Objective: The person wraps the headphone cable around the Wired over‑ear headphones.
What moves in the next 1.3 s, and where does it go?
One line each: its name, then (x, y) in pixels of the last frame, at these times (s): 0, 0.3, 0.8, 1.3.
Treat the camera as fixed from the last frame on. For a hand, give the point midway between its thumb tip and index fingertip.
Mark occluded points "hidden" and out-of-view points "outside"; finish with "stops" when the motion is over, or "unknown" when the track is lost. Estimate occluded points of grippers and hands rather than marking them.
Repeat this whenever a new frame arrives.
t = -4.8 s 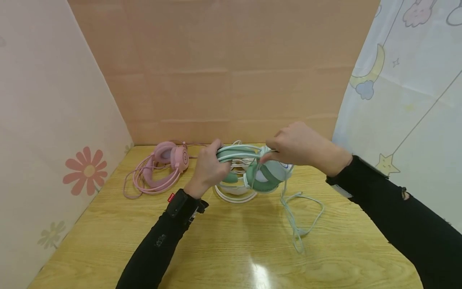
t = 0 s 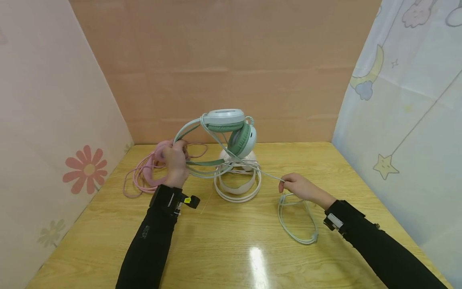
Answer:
mint green wired over-ear headphones: (220, 140) (213, 137) (209, 137) (212, 142)
right hand: (286, 188) (298, 194) (302, 196) (296, 190)

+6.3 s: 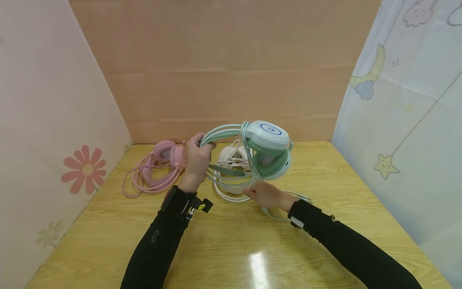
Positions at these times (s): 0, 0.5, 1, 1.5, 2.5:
mint green wired over-ear headphones: hidden (241, 152) (228, 150) (214, 148) (208, 146)

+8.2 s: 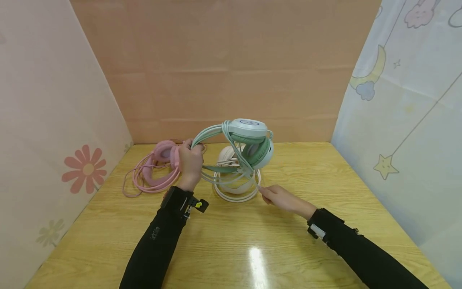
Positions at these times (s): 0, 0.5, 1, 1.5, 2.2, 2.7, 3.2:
mint green wired over-ear headphones: (236, 149) (227, 148) (222, 150) (228, 155) (236, 161) (243, 166) (249, 171)
left hand: (204, 147) (193, 148) (191, 149) (199, 150) (206, 154) (215, 157) (223, 163)
right hand: (269, 197) (279, 204) (284, 211) (283, 211) (268, 192) (260, 172) (262, 162)

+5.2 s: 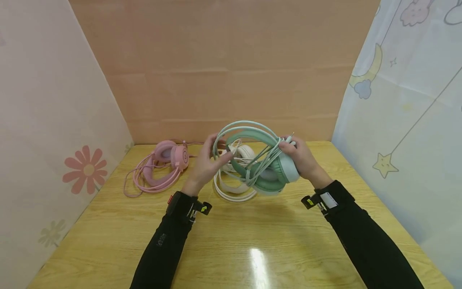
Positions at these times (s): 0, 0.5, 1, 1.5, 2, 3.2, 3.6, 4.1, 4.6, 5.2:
mint green wired over-ear headphones: (260, 161) (266, 147) (272, 152) (285, 158) (291, 166) stops
left hand: (232, 143) (249, 153) (257, 155) (268, 155) (287, 167) (280, 158) (280, 158) (289, 167) (259, 169) (200, 157)
right hand: (282, 147) (297, 137) (301, 143) (311, 154) (315, 165) (308, 166) (309, 166) (310, 163) stops

